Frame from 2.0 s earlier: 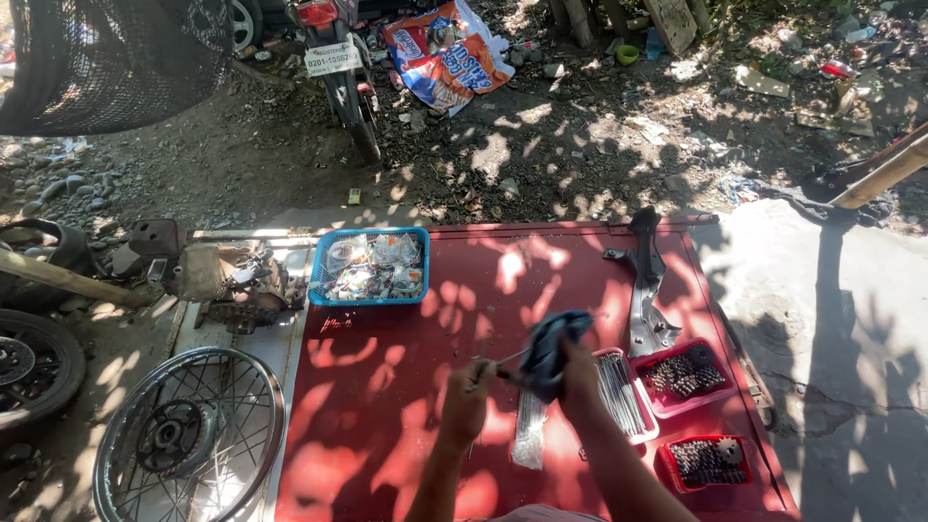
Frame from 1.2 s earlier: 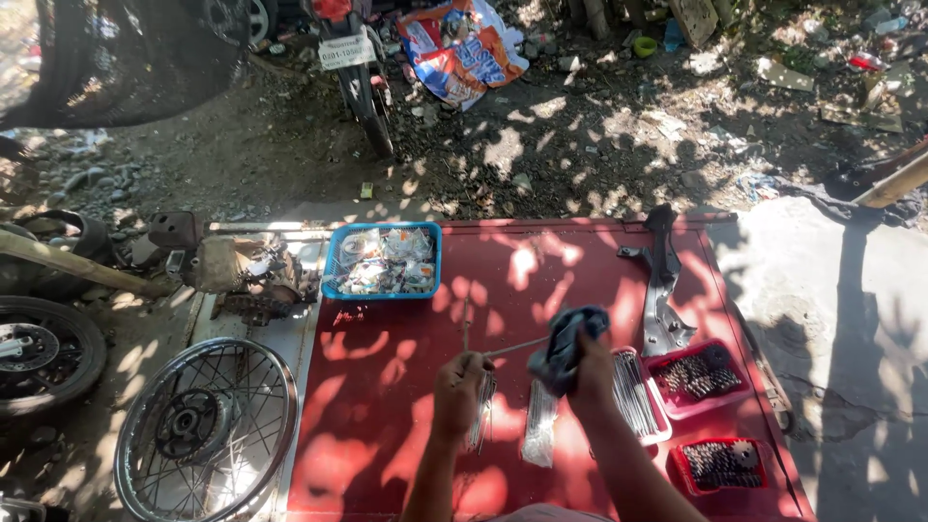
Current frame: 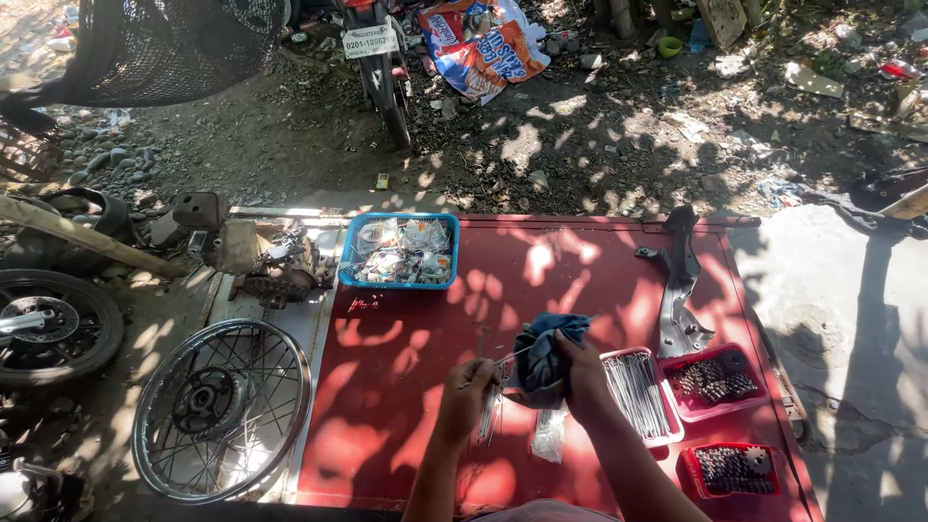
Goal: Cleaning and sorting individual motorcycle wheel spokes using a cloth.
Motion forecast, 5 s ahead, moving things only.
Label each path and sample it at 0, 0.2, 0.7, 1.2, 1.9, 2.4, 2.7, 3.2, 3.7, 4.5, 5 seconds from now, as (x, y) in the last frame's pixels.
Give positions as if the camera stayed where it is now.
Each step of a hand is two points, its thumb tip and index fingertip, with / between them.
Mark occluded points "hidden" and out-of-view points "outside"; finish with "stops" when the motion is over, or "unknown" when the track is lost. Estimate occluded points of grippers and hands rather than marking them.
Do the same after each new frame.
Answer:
blue cleaning cloth: (545, 357) (536, 363) (529, 393) (561, 359) (538, 381) (559, 375) (581, 381) (625, 426) (614, 398) (562, 328) (548, 317)
metal wheel spoke: (510, 357) (501, 359) (550, 321) (559, 338) (550, 306) (582, 308) (578, 344) hidden hidden hidden hidden
metal wheel spoke: hidden hidden hidden hidden hidden hidden hidden hidden hidden (539, 320) (524, 302)
metal wheel spoke: (477, 352) (479, 349) hidden hidden (530, 334) (544, 338) (549, 329) (587, 398) (573, 378) (522, 321) (507, 298)
left hand: (490, 363)/(498, 380) (490, 360)/(502, 374) (505, 362)/(515, 375) (513, 366)/(516, 385) (531, 370)/(541, 368) (546, 364)/(549, 370) (563, 343)/(563, 364) (607, 395)/(608, 399) (583, 376)/(595, 392) (537, 314)/(535, 353) (506, 305)/(503, 334)
right hand: (561, 335)/(548, 334) (551, 342)/(544, 336) (551, 340)/(531, 353) (586, 322)/(569, 318) (547, 350)/(533, 349) (563, 343)/(553, 340) (571, 359)/(569, 361) (624, 407)/(633, 411) (611, 376)/(612, 377) (569, 304)/(573, 325) (568, 276)/(566, 265)

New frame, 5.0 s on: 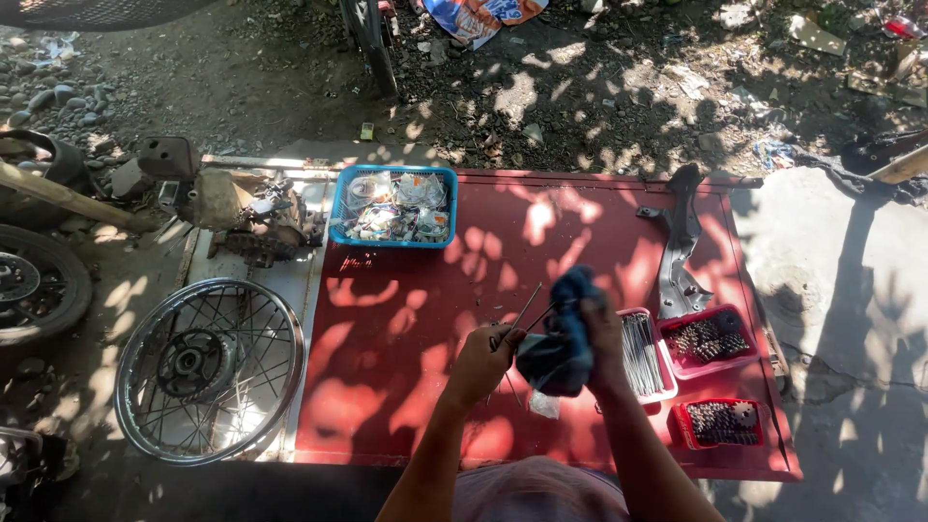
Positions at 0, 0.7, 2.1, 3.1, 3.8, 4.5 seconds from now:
blue cleaning cloth: (563, 339) (578, 332) (582, 384) (601, 315) (558, 302) (672, 310)
metal wheel spoke: (536, 322) (543, 339) (509, 335) (535, 287) (547, 301) (509, 269)
metal wheel spoke: (518, 318) (518, 333) (445, 290) (472, 299) (463, 298) (454, 296)
left hand: (517, 326)/(513, 356) (523, 347)/(511, 382) (458, 295)/(465, 327) (477, 308)/(485, 346) (550, 319)/(535, 358) (464, 301)/(469, 337)
right hand: (587, 297)/(582, 281) (594, 289)/(593, 314) (566, 347)/(572, 355) (631, 288)/(603, 286) (570, 306)/(563, 302) (672, 293)/(663, 300)

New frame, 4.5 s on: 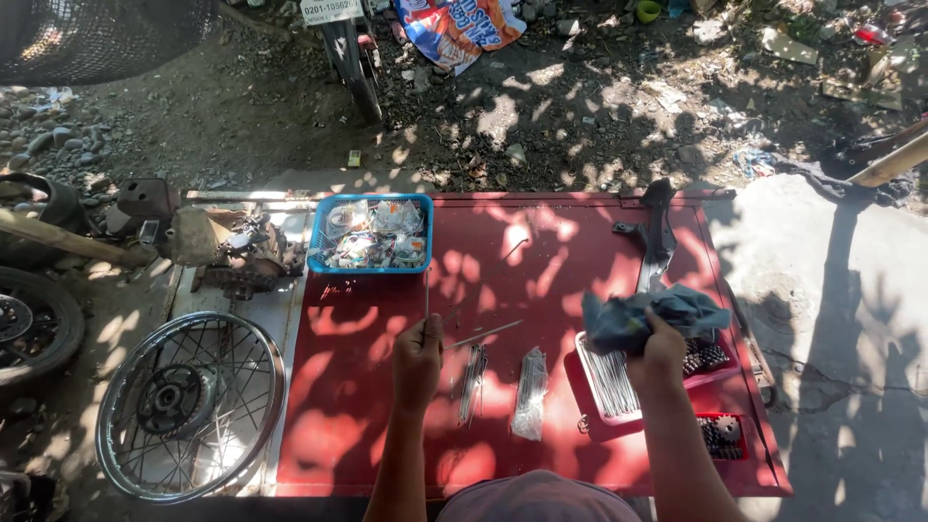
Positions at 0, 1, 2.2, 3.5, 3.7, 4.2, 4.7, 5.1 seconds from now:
blue cleaning cloth: (650, 316) (507, 388) (519, 410) (639, 377) (622, 367) (570, 300) (566, 292) (554, 285)
metal wheel spoke: (478, 283) (495, 350) (469, 334) (628, 325) hidden hidden hidden hidden
metal wheel spoke: (481, 335) hidden (498, 329) (589, 360) (582, 356) (557, 290) (539, 301) (558, 268)
metal wheel spoke: (426, 312) hidden (437, 314) (558, 348) (550, 332) (513, 279) (500, 280) (475, 255)
left hand: (436, 317)/(442, 352) (494, 329)/(505, 348) (474, 329)/(471, 344) (564, 349)/(577, 356) (556, 336)/(574, 343) (525, 285)/(548, 291) (530, 302)/(523, 283) (506, 271)/(504, 261)
right hand: (648, 300)/(640, 307) (511, 359)/(504, 367) (531, 365)/(525, 369) (628, 341)/(627, 345) (620, 330)/(615, 333) (580, 291)/(567, 308) (569, 281)/(574, 271) (584, 267)/(580, 262)

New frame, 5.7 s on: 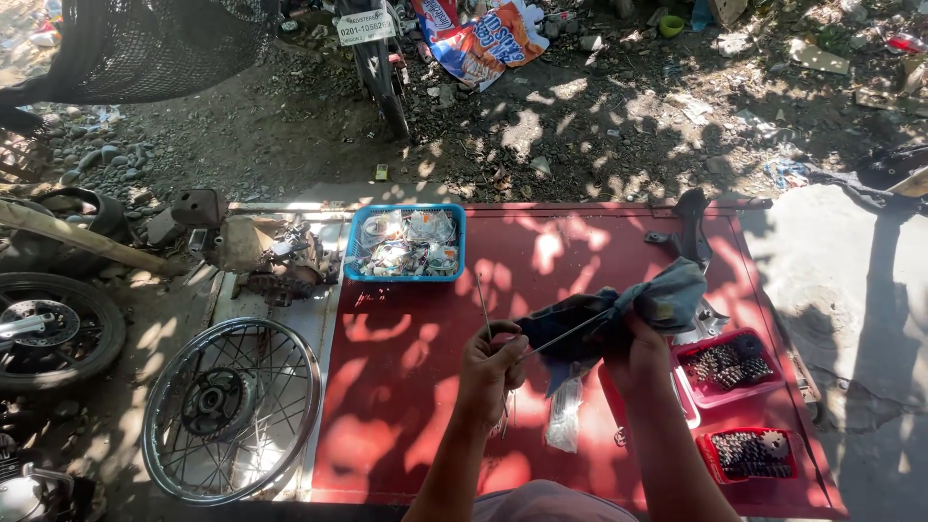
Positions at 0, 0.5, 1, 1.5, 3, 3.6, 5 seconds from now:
blue cleaning cloth: (621, 318) (625, 318) (590, 350) (569, 343) (597, 379) (613, 334) (626, 412)
metal wheel spoke: (568, 332) (560, 341) (554, 349) (568, 374) (569, 385) (560, 375) (626, 367)
metal wheel spoke: (486, 316) (477, 326) (501, 336) (528, 355) (531, 366) (523, 361) (605, 377)
left hand: (526, 338)/(519, 330) (510, 346)/(507, 341) (545, 353)/(545, 329) (567, 375)/(573, 347) (551, 392)/(550, 404) (543, 390)/(550, 401) (612, 383)/(612, 405)
right hand: (620, 313)/(614, 296) (626, 316)/(608, 306) (600, 334)/(583, 330) (569, 346)/(555, 344) (607, 360)/(591, 362) (619, 335)/(608, 323) (615, 384)/(615, 395)

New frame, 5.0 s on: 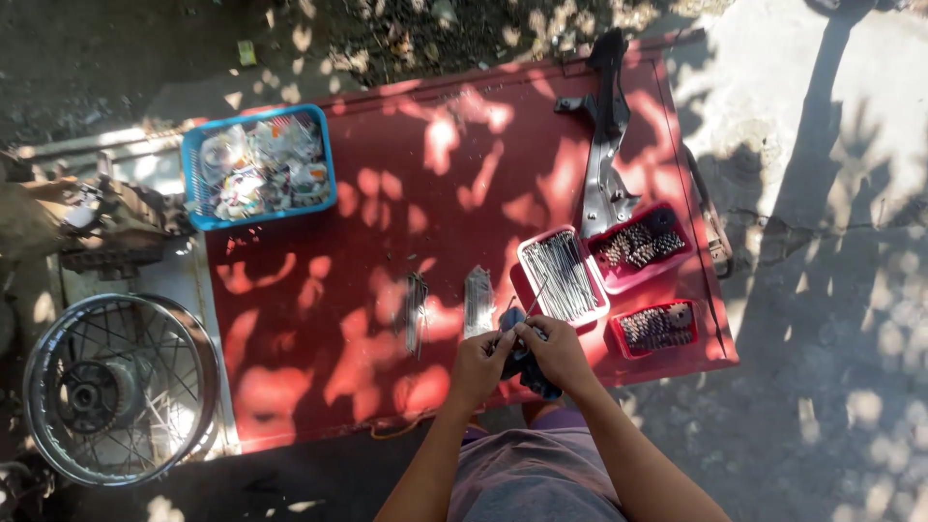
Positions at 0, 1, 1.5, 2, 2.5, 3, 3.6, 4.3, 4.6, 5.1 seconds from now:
blue cleaning cloth: (528, 357) (549, 359) (536, 345) (502, 316) (435, 339) (451, 286) (466, 346) (492, 348) (507, 290) (556, 252)
metal wheel spoke: (528, 309) (561, 278) hidden hidden hidden hidden hidden hidden hidden hidden
metal wheel spoke: (503, 325) (535, 340) (508, 326) (466, 318) (405, 339) (402, 335) (374, 325) (393, 325) (448, 303) (477, 295)
left hand: (510, 331)/(511, 354) (545, 353)/(547, 373) (519, 333)/(521, 354) (458, 313)/(472, 322) (397, 345)/(400, 347) (380, 359)/(385, 364) (316, 339)/(317, 333) (316, 311)/(337, 349) (412, 319)/(418, 367) (439, 321)/(451, 356)
right hand: (515, 329)/(518, 337) (563, 289)/(560, 289) (552, 308)/(554, 307) (524, 296)/(518, 300) (435, 335)/(442, 337) (455, 270)/(467, 279) (468, 316)/(459, 319) (497, 322)/(489, 322) (513, 267)/(500, 259) (574, 224)/(555, 220)

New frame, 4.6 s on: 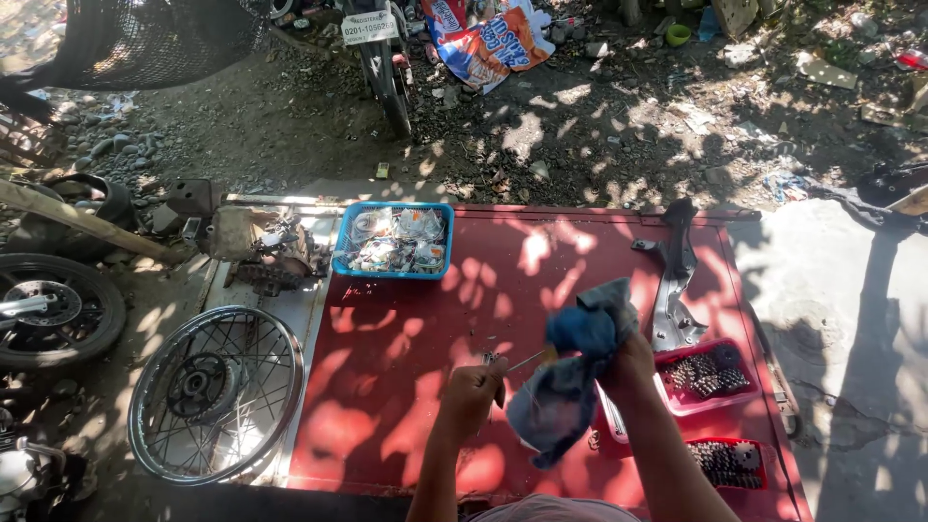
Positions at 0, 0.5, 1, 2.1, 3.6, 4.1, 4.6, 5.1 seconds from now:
blue cleaning cloth: (573, 365) (621, 336) (590, 363) (614, 353) (536, 370) (544, 397) (591, 332) (613, 330)
metal wheel spoke: (525, 361) (554, 355) (569, 357) (522, 354) (531, 369) (578, 330) (573, 372) (591, 356)
left hand: (501, 361)/(496, 406) (525, 365)/(528, 399) (570, 366)/(568, 391) (452, 364)/(475, 395) (498, 369)/(510, 401) (539, 370)/(555, 403) (549, 383)/(546, 414) (550, 369)/(554, 408)
right hand: (581, 345)/(569, 337) (638, 314)/(623, 309) (584, 357)/(561, 353) (653, 333)/(632, 332) (539, 403)/(529, 385) (542, 376)/(528, 355) (617, 340)/(607, 324) (643, 323)/(646, 301)

